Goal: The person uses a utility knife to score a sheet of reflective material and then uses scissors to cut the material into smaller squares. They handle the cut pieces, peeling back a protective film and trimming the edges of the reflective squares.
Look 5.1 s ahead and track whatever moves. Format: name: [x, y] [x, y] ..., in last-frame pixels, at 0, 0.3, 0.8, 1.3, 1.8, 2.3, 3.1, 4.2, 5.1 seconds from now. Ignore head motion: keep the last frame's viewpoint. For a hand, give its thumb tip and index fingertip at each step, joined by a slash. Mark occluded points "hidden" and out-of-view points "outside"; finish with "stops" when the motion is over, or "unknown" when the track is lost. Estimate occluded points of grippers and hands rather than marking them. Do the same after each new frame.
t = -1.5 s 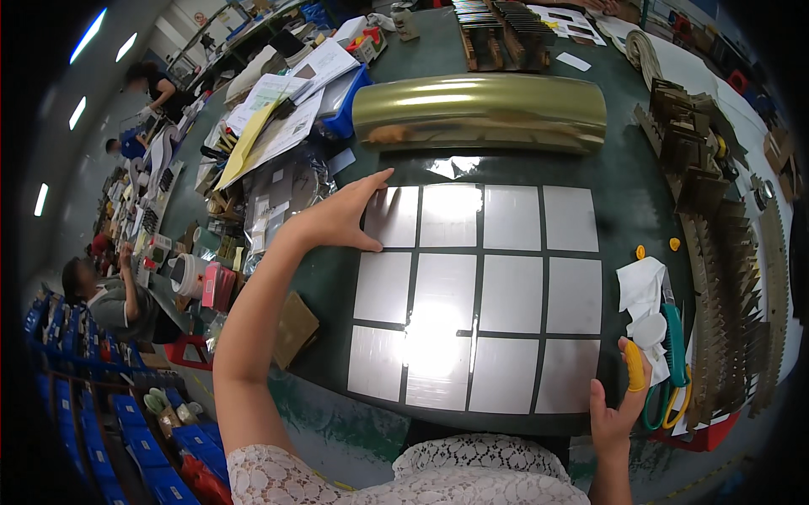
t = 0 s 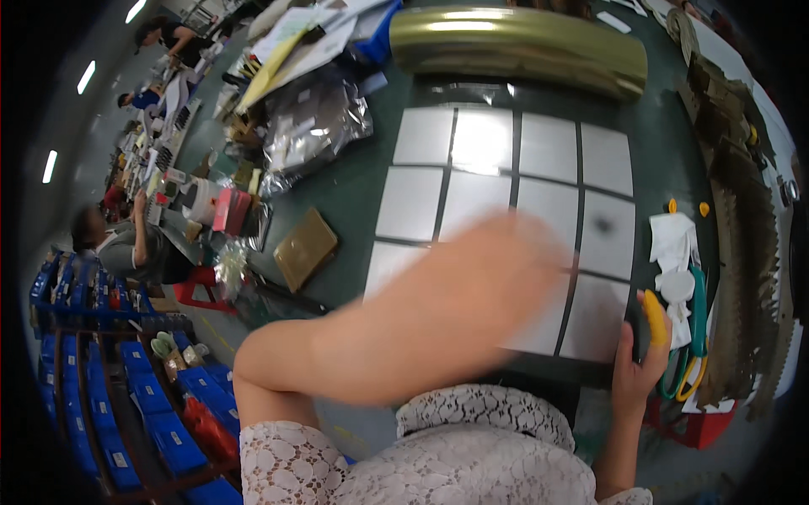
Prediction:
crumpled ball of clear film: [233, 266] [233, 266] [233, 266] [233, 266] [233, 266] [233, 266] [233, 266] [244, 254] [248, 256]
clear film scrap: hidden hidden [627, 383] [627, 383] [627, 383] [627, 383] [629, 411] hidden hidden
left hand: [520, 304]/[570, 255] [636, 463]/[657, 456] [573, 465]/[614, 442] [564, 450]/[593, 444] [567, 430]/[585, 422] [562, 416]/[568, 407] [555, 452]/[577, 415] [223, 264]/[230, 262] [233, 263]/[241, 268]
right hand: [629, 325]/[645, 300] [628, 326]/[642, 304] [543, 492]/[529, 445] [563, 469]/[561, 452] [578, 435]/[584, 430] [648, 412]/[652, 403] [631, 445]/[631, 437] [515, 372]/[506, 352] [508, 371]/[501, 357]

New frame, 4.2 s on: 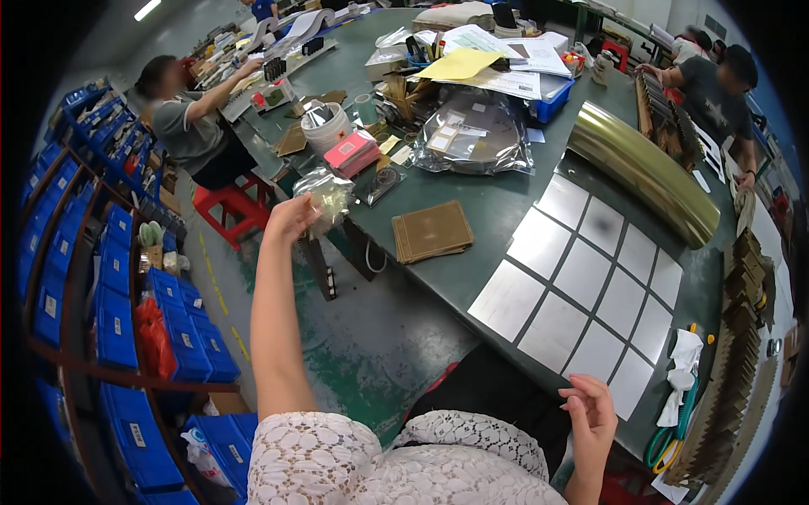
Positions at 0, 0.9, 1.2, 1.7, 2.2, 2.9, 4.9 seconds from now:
crumpled ball of clear film: [325, 199] [325, 204] [325, 205] [324, 200] [282, 209] hidden hidden
left hand: [307, 194]/[312, 198] [314, 201]/[315, 210] [310, 202]/[313, 208] [309, 190]/[319, 192] [268, 205]/[274, 202] [311, 182]/[312, 172] [558, 250]/[559, 228]
right hand: [573, 400]/[574, 381] [562, 401]/[562, 387] [562, 401]/[563, 387] [564, 405]/[564, 393] [567, 411]/[568, 400] [565, 403]/[575, 378] unknown

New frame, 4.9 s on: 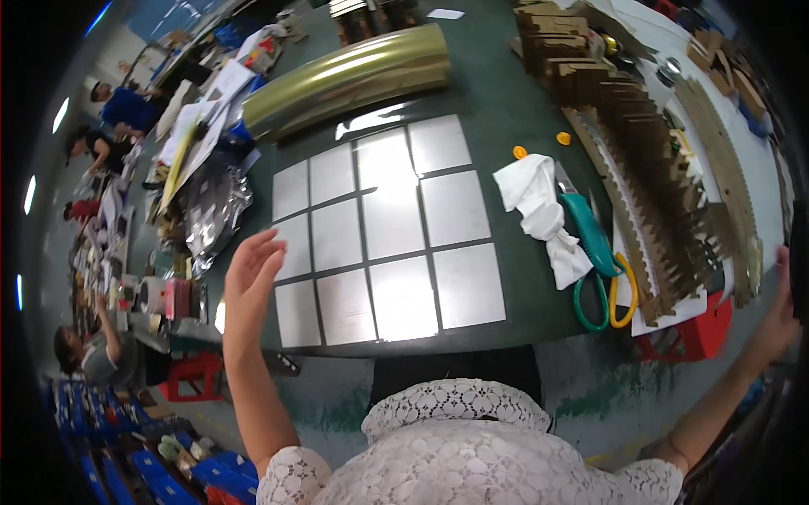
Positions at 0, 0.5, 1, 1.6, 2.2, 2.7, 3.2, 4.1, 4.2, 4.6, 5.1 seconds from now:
teal utility knife: [587, 231] [586, 212] [567, 217] [391, 264] [293, 271] [291, 273] [310, 264] [337, 257] [337, 256] [334, 257] [381, 245]
strip of silver squares: [379, 302] [379, 302] [379, 302] [379, 302] [370, 308] [369, 310] [366, 308] [396, 306] stops
left hand: [280, 253]/[278, 231] [246, 295]/[260, 283] [274, 278]/[282, 274] [278, 269]/[285, 266] [294, 290]/[293, 276] [293, 291]/[291, 274] [289, 292]/[286, 272] [350, 344]/[370, 317] [373, 331]/[398, 312] [381, 316]/[414, 311] [383, 320]/[418, 320]
right hand: [772, 276]/[769, 252] [601, 246]/[602, 202] [585, 250]/[577, 190] [413, 287]/[383, 241] [321, 278]/[289, 259] [316, 279]/[293, 262] [335, 267]/[317, 251] [361, 258]/[348, 245] [358, 257]/[350, 245] [359, 255]/[359, 245] [409, 241]/[414, 234]

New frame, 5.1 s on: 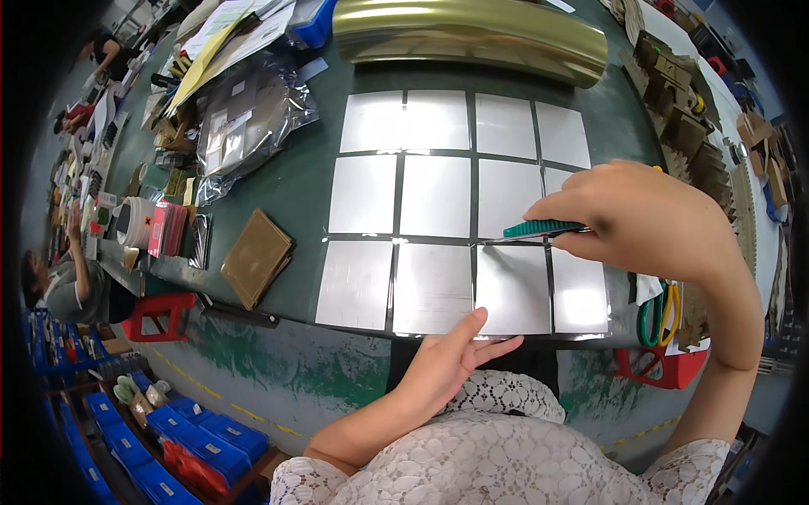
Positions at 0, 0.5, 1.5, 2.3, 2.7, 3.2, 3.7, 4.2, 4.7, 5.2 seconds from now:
teal utility knife: [538, 230] [541, 233] [674, 233] [627, 394] [618, 313] [628, 131] [651, 195] stops
green and yellow scissors: [659, 312] [659, 312] [659, 312] [659, 312] [659, 312] [659, 312] [659, 312] [668, 312] [528, 402] [503, 393]
strip of silver squares: [470, 289] [468, 288] [468, 293] [457, 328] [437, 330] [462, 279] [455, 279] [458, 279] [458, 288] [452, 293]
left hand: [482, 308]/[506, 310] [547, 309]/[562, 307] [539, 324]/[554, 326] [337, 318]/[356, 304] [319, 358]/[316, 331] [392, 385]/[401, 354] [383, 350]/[393, 337] [386, 351]/[393, 337] [390, 358]/[399, 345] [385, 359]/[395, 346]
right hand: [575, 235]/[571, 227] [582, 239]/[566, 219] [690, 251]/[686, 225] [575, 399]/[605, 383] [588, 329]/[611, 314] [619, 158]/[633, 143] [667, 255]/[682, 236] [657, 327]/[685, 300] [524, 436]/[518, 391] [504, 435]/[493, 384]

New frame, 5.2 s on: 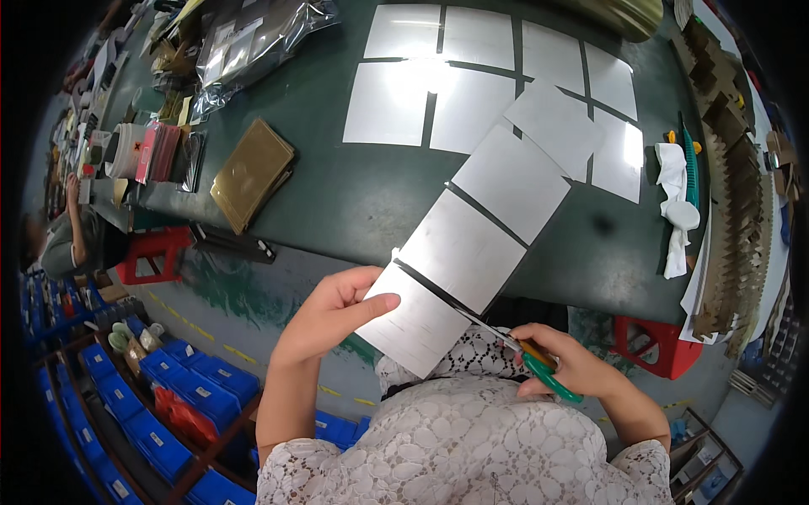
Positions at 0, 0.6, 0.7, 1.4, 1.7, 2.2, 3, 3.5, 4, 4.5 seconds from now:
green and yellow scissors: [523, 351] [493, 334] [485, 330] [439, 315] [505, 342] [681, 315] [615, 357] [604, 358] stops
strip of silver squares: [480, 227] [482, 226] [475, 225] [487, 172] stops
gold and silver reflective square: hidden hidden hidden [388, 339] [338, 296] [595, 303] [599, 238] [601, 244] stops
left hand: [394, 299]/[406, 285] [391, 300]/[404, 285] [386, 297]/[399, 283] [371, 318]/[387, 301] [315, 294]/[315, 262] [551, 288]/[587, 267] [599, 257]/[589, 206] [599, 262]/[589, 213] [599, 263]/[592, 218] [600, 264]/[591, 220]
right hand: [515, 399]/[509, 340] [494, 387]/[483, 336] [485, 382]/[473, 332] [435, 350]/[421, 319] [513, 362]/[483, 326] [631, 316]/[654, 273] [597, 407]/[594, 328] [567, 402]/[592, 329] stops

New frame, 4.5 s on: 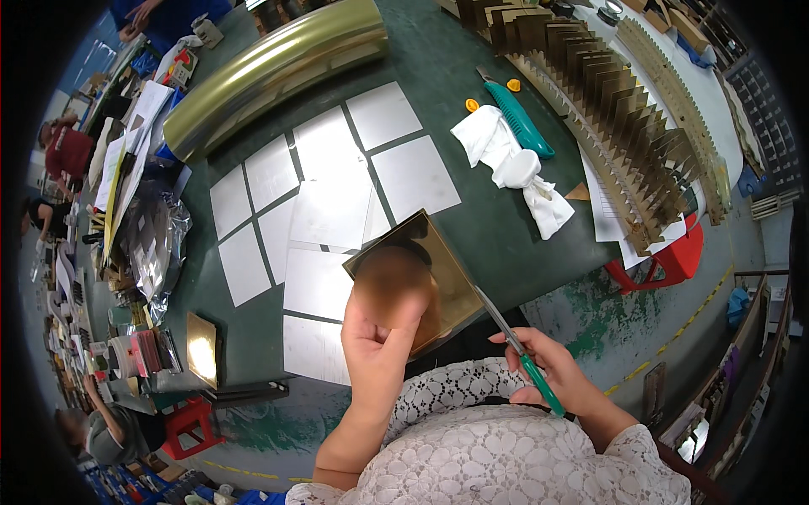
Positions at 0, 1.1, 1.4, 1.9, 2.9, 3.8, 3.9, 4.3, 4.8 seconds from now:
green and yellow scissors: [521, 352] [537, 339] [533, 356] [524, 364] [523, 362] [523, 351] [529, 352] [522, 365] [515, 371]
gold and silver reflective square: [415, 283] [404, 339] [415, 315] [415, 308] [423, 314] [398, 349] [392, 339] [399, 317] [409, 314]
left hand: [415, 298]/[395, 266] [405, 369]/[386, 339] [378, 307]/[388, 289] [400, 320]/[387, 290] [407, 329]/[394, 297] [386, 377]/[362, 344] [371, 364]/[352, 341] [383, 312]/[373, 281] [403, 322]/[376, 284]
right hand: [502, 408]/[498, 339] [532, 359]/[509, 333] [530, 403]/[506, 344] [506, 416]/[499, 346] [503, 416]/[500, 348] [520, 379]/[501, 349] [533, 383]/[504, 346] [509, 421]/[498, 352] [500, 427]/[489, 354]

